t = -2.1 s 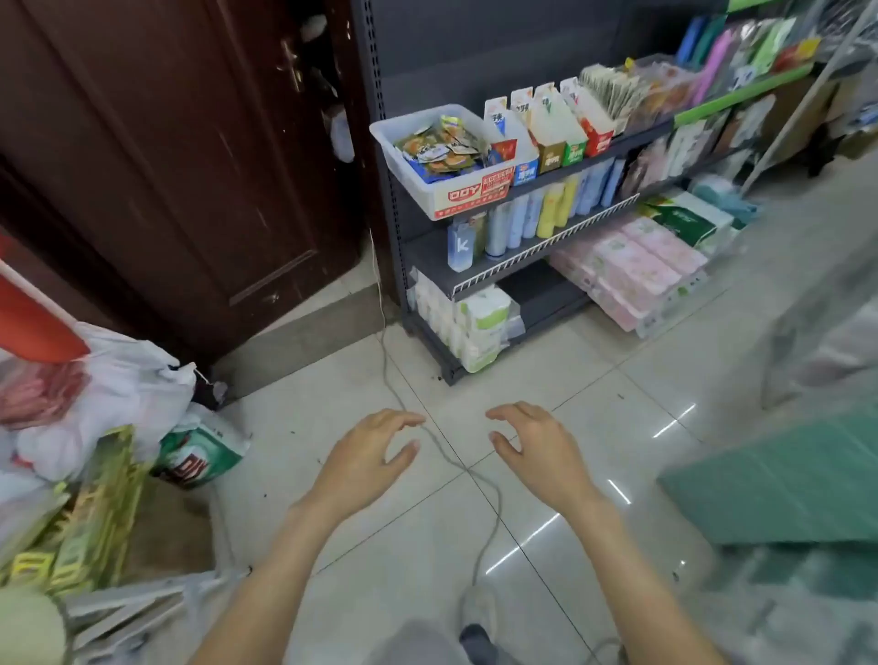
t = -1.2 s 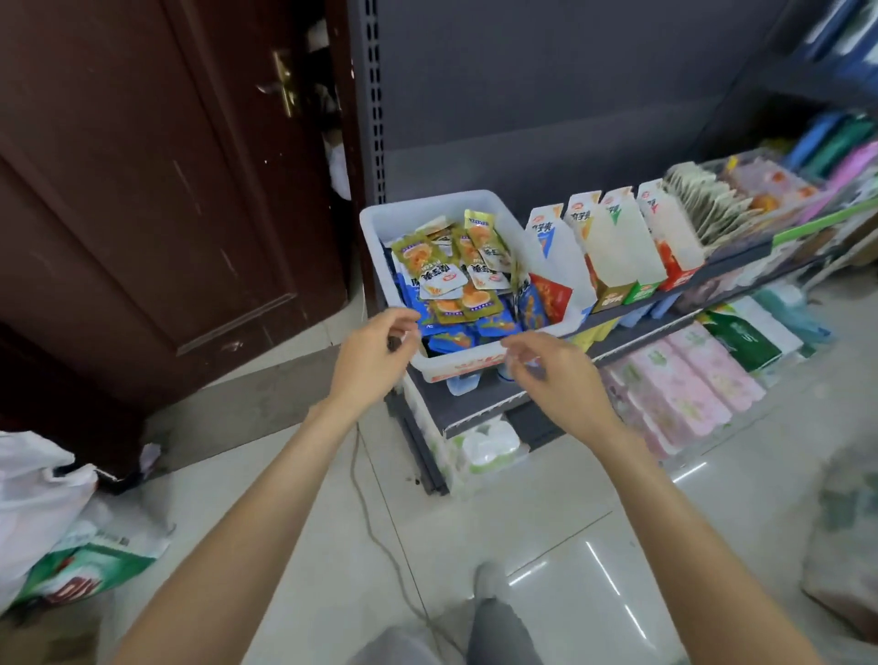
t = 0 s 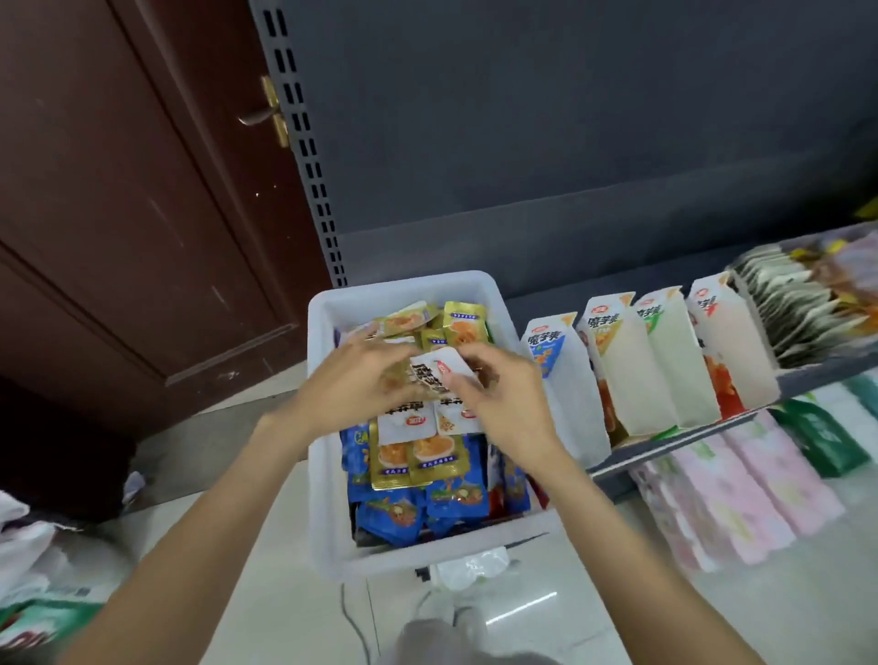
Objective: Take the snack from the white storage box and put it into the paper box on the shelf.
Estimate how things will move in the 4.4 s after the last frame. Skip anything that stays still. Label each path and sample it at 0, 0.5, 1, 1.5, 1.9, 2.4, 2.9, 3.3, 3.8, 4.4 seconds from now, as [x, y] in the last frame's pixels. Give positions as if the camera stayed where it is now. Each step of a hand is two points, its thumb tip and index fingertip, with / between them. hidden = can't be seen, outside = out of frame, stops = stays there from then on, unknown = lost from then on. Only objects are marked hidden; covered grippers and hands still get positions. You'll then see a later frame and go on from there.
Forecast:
gold snack packet: [432, 370] [720, 317] [655, 312] [608, 340] [605, 321] [605, 321] [605, 321] hidden hidden hidden
gold snack packet: hidden hidden [691, 383] [691, 383] [691, 383] [536, 373] [580, 321] [717, 324] [652, 340] [630, 341]
left hand: [433, 389]/[423, 364] [619, 333]/[608, 297] [608, 369]/[581, 334] [605, 371]/[578, 330] [540, 378]/[520, 367] [464, 386]/[452, 383] [515, 341]/[512, 314] [638, 326]/[640, 291] [604, 342]/[582, 291] [541, 312]/[539, 299]
right hand: [446, 370]/[440, 357] [779, 309]/[789, 329] [683, 295]/[681, 285] [629, 307]/[622, 304] [626, 347]/[609, 345] [515, 362]/[508, 355] [578, 377]/[558, 345] [706, 304]/[708, 284] [655, 308]/[644, 291] [627, 319]/[615, 299]

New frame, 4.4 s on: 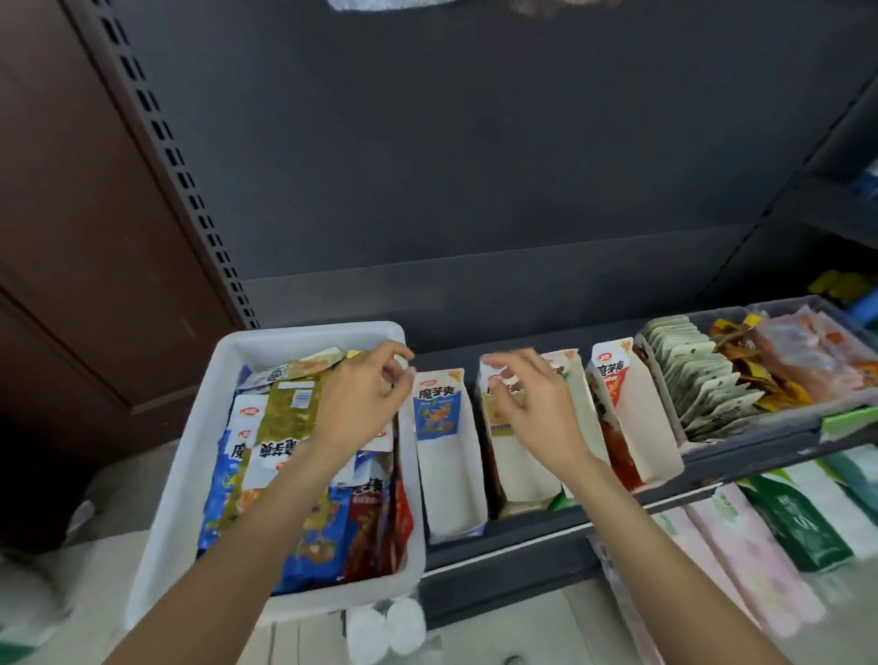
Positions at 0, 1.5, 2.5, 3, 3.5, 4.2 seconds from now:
gold snack packet: hidden [493, 420] [504, 399] [500, 407] [500, 407] hidden
gold snack packet: [336, 414] [336, 414] [336, 414] [336, 414] [337, 425] [438, 390]
left hand: [409, 365]/[410, 352] [506, 431]/[513, 402] [483, 384]/[491, 358] [442, 353]/[449, 338] [325, 450]/[314, 398] [419, 387]/[424, 375]
right hand: [496, 378]/[485, 357] [538, 392]/[537, 387] [523, 378]/[514, 373] [533, 376]/[529, 363] [336, 431]/[360, 403] [461, 369]/[464, 342]

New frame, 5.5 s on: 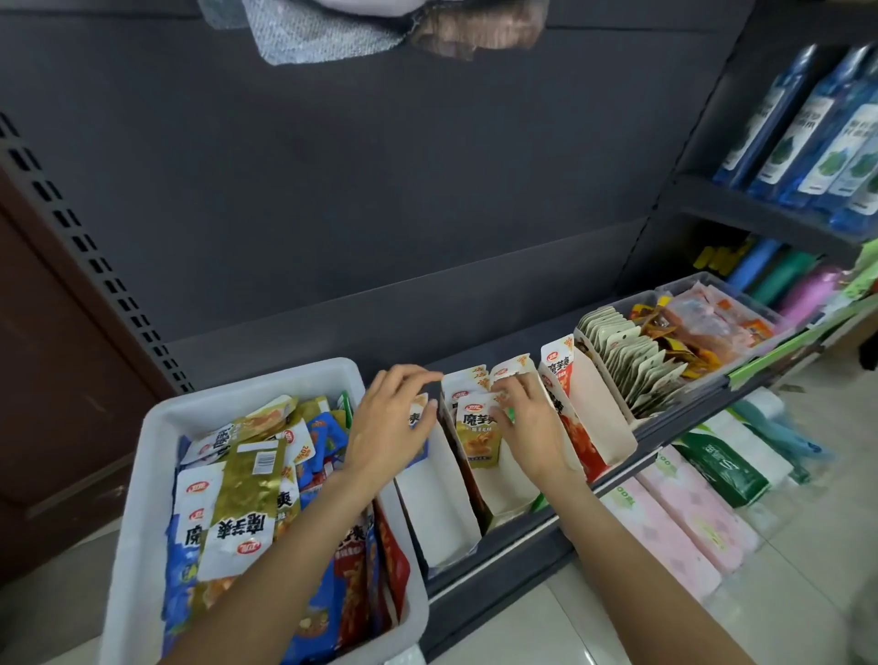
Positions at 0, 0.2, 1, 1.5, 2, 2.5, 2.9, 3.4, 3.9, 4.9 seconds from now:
gold snack packet: [244, 507] [244, 507] [244, 502] [275, 473] [545, 402] [480, 432] stops
red snack packet: [394, 562] [394, 562] [394, 562] [394, 562] [394, 562] [394, 562] [394, 562] [395, 571] [394, 497] [647, 365]
left hand: [431, 397]/[437, 373] [354, 419]/[360, 393] [281, 517]/[234, 468] [258, 440]/[289, 452] [469, 438]/[475, 411] [466, 440]/[468, 431] [452, 433]/[458, 421] [314, 525]/[299, 481] [313, 480]/[309, 468] [574, 364]/[578, 343]
right hand: [491, 404]/[494, 382] [500, 402]/[498, 381] [304, 496]/[303, 459] [307, 482]/[289, 455] [576, 386]/[585, 370] [495, 409]/[483, 393] [498, 403]/[493, 390] [358, 519]/[368, 470] [408, 477]/[413, 472] [671, 334]/[667, 346]

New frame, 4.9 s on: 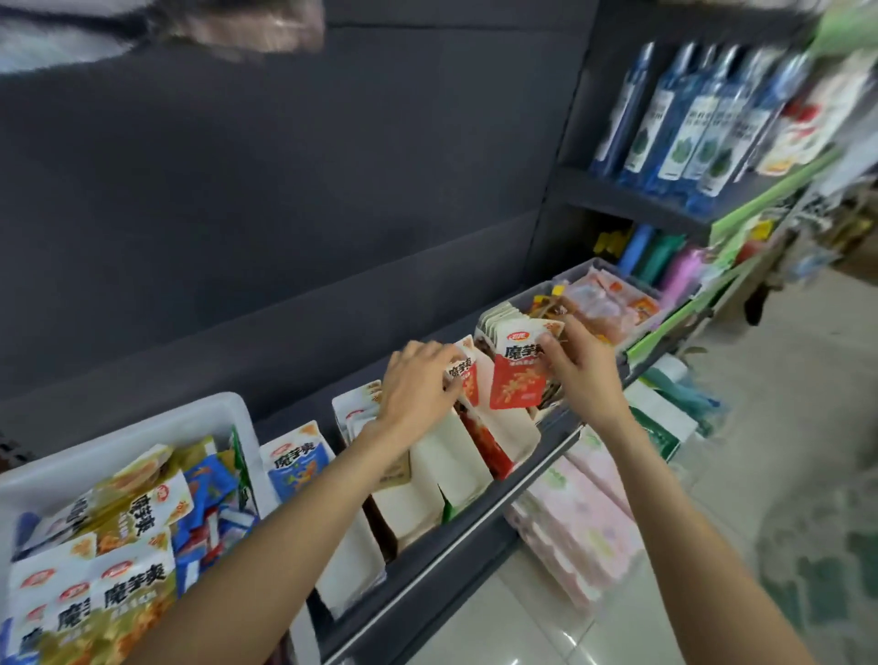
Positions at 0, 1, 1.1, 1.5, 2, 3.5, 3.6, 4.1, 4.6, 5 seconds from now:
red snack packet: [521, 365] [474, 388] [472, 383] [464, 373] stops
gold snack packet: [134, 592] [134, 592] [134, 592] [134, 592] [139, 634] [382, 453] [384, 459] [363, 466] stops
left hand: [461, 370]/[464, 348] [462, 395]/[463, 375] [462, 396]/[463, 374] [350, 392]/[359, 388] [173, 607]/[126, 551] [370, 499]/[377, 467] [368, 500]/[377, 469] [194, 541]/[192, 524] [192, 631]/[160, 555] [180, 624]/[158, 565]
right hand: [541, 331]/[541, 343] [486, 361]/[477, 352] [480, 359]/[472, 350] [448, 392]/[436, 379] [187, 580]/[175, 539] [395, 432]/[388, 424] [401, 429]/[398, 420] [299, 522]/[276, 525] [172, 614]/[180, 547] [175, 585]/[207, 549]

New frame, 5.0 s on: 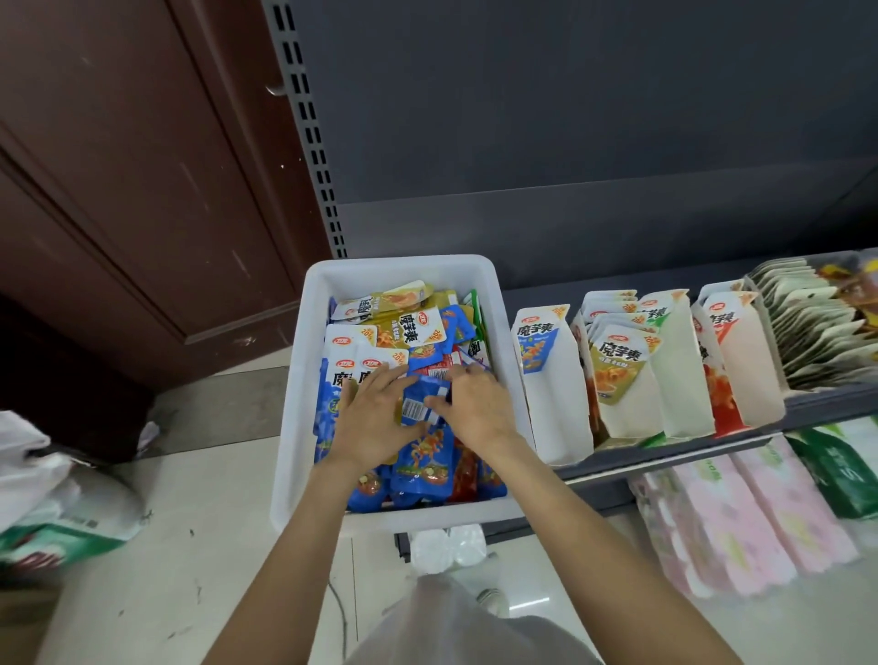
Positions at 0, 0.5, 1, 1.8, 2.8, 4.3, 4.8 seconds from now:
blue snack packet: [421, 402] [455, 337] [610, 325] [541, 341] hidden hidden hidden
blue snack packet: hidden hidden hidden [467, 382] [490, 350] [548, 376] [548, 376]
left hand: [427, 416]/[416, 368] [470, 338]/[476, 340] [592, 335]/[591, 327] [501, 304]/[504, 297] [438, 348]/[443, 334] [373, 389]/[345, 355] [368, 367]/[371, 376]
right hand: [430, 387]/[449, 373] [485, 391]/[487, 393] [635, 304]/[635, 305] [566, 315]/[565, 294] [524, 330]/[519, 331] [415, 378]/[413, 356] [381, 391]/[395, 338]

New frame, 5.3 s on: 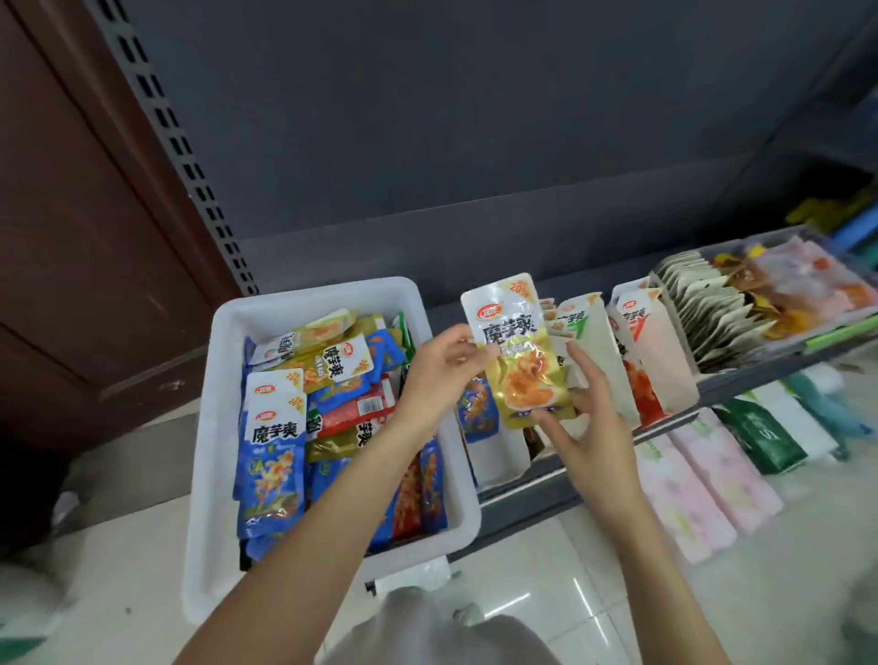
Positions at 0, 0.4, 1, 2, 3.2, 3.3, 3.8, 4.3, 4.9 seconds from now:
gold snack packet: [514, 350] [569, 355] [547, 371] [547, 371] [547, 371] [547, 371] [547, 371] [547, 371] hidden
blue snack packet: hidden hidden hidden [406, 476] [469, 413] stops
blue snack packet: hidden hidden hidden [357, 505] [357, 505] [357, 505] [337, 488] [394, 461] [513, 377]
left hand: [496, 344]/[493, 346] [551, 345]/[546, 341] [492, 338]/[496, 333] [327, 428]/[325, 423] [422, 373]/[423, 354] [389, 405]/[392, 396] [342, 489]/[327, 457] [331, 435]/[363, 468] [491, 372]/[479, 373]
right hand: [530, 413]/[560, 348] [576, 368]/[590, 347] [569, 367]/[571, 346] [420, 451]/[418, 424] [494, 409]/[486, 376] [464, 418]/[451, 397] [351, 483]/[364, 456] [440, 471]/[433, 432] [528, 367]/[537, 371]

